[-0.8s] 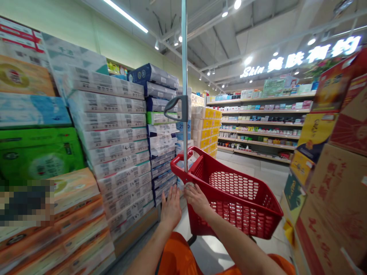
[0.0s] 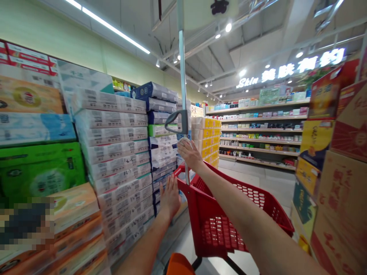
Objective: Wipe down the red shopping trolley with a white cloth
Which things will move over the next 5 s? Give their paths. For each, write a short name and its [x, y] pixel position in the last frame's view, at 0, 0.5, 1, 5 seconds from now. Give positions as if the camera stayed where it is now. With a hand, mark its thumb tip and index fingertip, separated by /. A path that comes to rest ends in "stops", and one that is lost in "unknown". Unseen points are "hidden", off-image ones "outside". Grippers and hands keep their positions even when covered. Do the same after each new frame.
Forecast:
white cloth: [183, 143] [187, 155] [224, 201] [260, 217]
left hand: [176, 195]/[176, 178] [179, 197]/[180, 179] [201, 203]/[200, 185] [202, 209]/[203, 193]
right hand: [181, 156]/[176, 153] [187, 165]/[181, 161] [225, 203]/[216, 196] [265, 225]/[256, 209]

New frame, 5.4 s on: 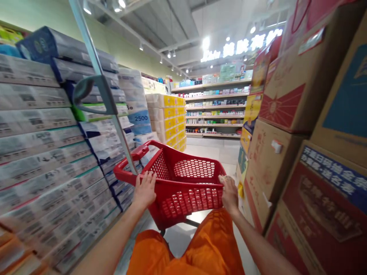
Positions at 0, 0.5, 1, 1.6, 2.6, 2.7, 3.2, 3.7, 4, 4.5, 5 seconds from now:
red shopping trolley: [178, 183] [179, 185] [182, 188] [183, 183] [186, 186] [185, 185] [184, 183] [186, 186] [190, 184] [186, 185] [184, 176]
white cloth: [222, 179] [224, 179] [215, 181] [185, 178] [186, 175] [177, 175] [157, 157] [137, 163] [135, 155] [160, 177] [190, 171]
left hand: [152, 191]/[155, 174] [154, 193]/[157, 175] [157, 192]/[159, 175] [159, 195]/[160, 176] [142, 180]/[141, 169] [144, 180]/[142, 169] [140, 184]/[140, 168] [135, 190]/[136, 170] [135, 188]/[136, 170] [141, 178]/[140, 174] [173, 181]/[173, 171]
right hand: [226, 189]/[221, 178] [228, 183]/[225, 180] [213, 185]/[214, 176] [195, 187]/[188, 178] [191, 180]/[185, 174] [182, 179]/[176, 171] [165, 162]/[157, 154] [140, 167]/[131, 166] [142, 162]/[130, 159] [169, 184]/[160, 178] [192, 177]/[189, 168]

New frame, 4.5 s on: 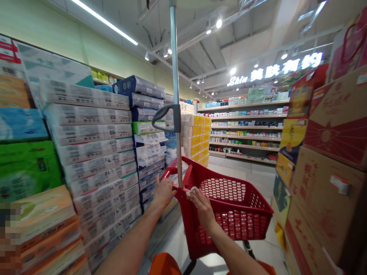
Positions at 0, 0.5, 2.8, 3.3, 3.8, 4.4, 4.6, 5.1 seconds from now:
red shopping trolley: [218, 208] [216, 196] [219, 179] [215, 187] [216, 191] [223, 195] [219, 194] [218, 194]
white cloth: [192, 192] [222, 193] [204, 174] [226, 181] [226, 181] [206, 177] [235, 185] [235, 184]
left hand: [176, 190]/[175, 186] [207, 200]/[206, 189] [205, 177]/[206, 173] [225, 185]/[226, 178] [224, 185]/[225, 178] [211, 178]/[212, 174] [234, 186]/[236, 181] [236, 188]/[238, 182]
right hand: [200, 202]/[192, 194] [224, 200]/[221, 189] [227, 185]/[223, 168] [233, 184]/[230, 169] [241, 186]/[238, 173] [248, 187]/[245, 174] [244, 186]/[241, 174] [246, 187]/[242, 177]

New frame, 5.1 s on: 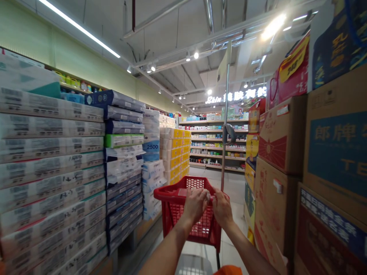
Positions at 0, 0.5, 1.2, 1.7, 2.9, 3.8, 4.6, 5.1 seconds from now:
red shopping trolley: [191, 206] [193, 206] [191, 205] [192, 204] [190, 217] [194, 210] [199, 206] [197, 206]
white cloth: [206, 195] [206, 194] [194, 189] [207, 193] [164, 197] [172, 194] [198, 192] [197, 188]
left hand: [206, 199]/[208, 192] [205, 198]/[207, 191] [195, 193]/[197, 187] [205, 197]/[208, 190] [161, 200]/[164, 194] [173, 200]/[175, 193] [196, 199]/[197, 191] [202, 206]/[197, 187]
right hand: [215, 197]/[212, 187] [218, 197]/[216, 188] [217, 192]/[216, 183] [217, 193]/[216, 183] [210, 206]/[207, 201] [216, 207]/[209, 200] [216, 203]/[209, 197] [198, 197]/[196, 187]

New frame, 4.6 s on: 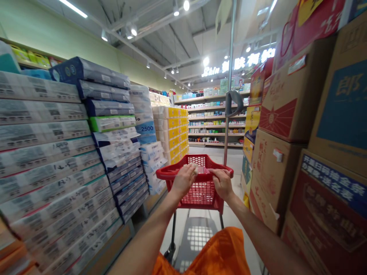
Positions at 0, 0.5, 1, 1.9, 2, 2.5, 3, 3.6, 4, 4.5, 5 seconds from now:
red shopping trolley: [198, 180] [196, 181] [195, 181] [186, 183] stops
white cloth: [196, 168] [194, 164] [223, 166] [214, 167] [216, 166] [182, 175] [180, 177] [194, 169] [176, 175] stops
left hand: [194, 175]/[195, 168] [201, 180]/[195, 163] [178, 178]/[176, 170] [169, 182]/[168, 173] [169, 182]/[168, 173] [170, 183]/[168, 173] [171, 184]/[170, 173] [171, 185]/[172, 173] [171, 185]/[172, 174] [172, 186]/[172, 174] [171, 188]/[172, 175]
right hand: [215, 176]/[208, 171] [196, 172]/[193, 164] [226, 167]/[221, 166] [214, 168]/[212, 166] [217, 164]/[214, 164] [186, 183]/[180, 174] [188, 182]/[179, 173] [199, 173]/[192, 167] [184, 182]/[175, 174] stops

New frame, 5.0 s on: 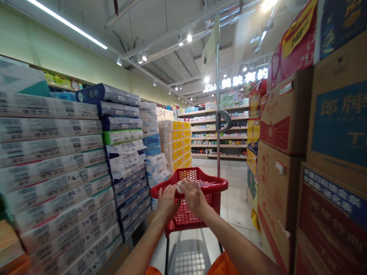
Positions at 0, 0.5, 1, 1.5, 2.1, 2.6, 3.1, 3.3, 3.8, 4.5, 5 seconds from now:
white cloth: [180, 186] [181, 185] [197, 183] [180, 182] [199, 185] [194, 184] [193, 184] [165, 184] [158, 186] [166, 184] [174, 182]
left hand: [177, 199]/[178, 186] [178, 199]/[178, 185] [201, 190]/[198, 176] [180, 188]/[182, 182] [196, 192]/[198, 185] [190, 192]/[193, 185] [190, 192]/[193, 185] [165, 192]/[167, 185] [157, 192]/[159, 185] [163, 192]/[167, 185] [171, 191]/[176, 183]
right hand: [187, 193]/[178, 185] [187, 188]/[180, 182] [199, 175]/[198, 166] [203, 183]/[200, 177] [206, 185]/[204, 176] [208, 186]/[205, 176] stops

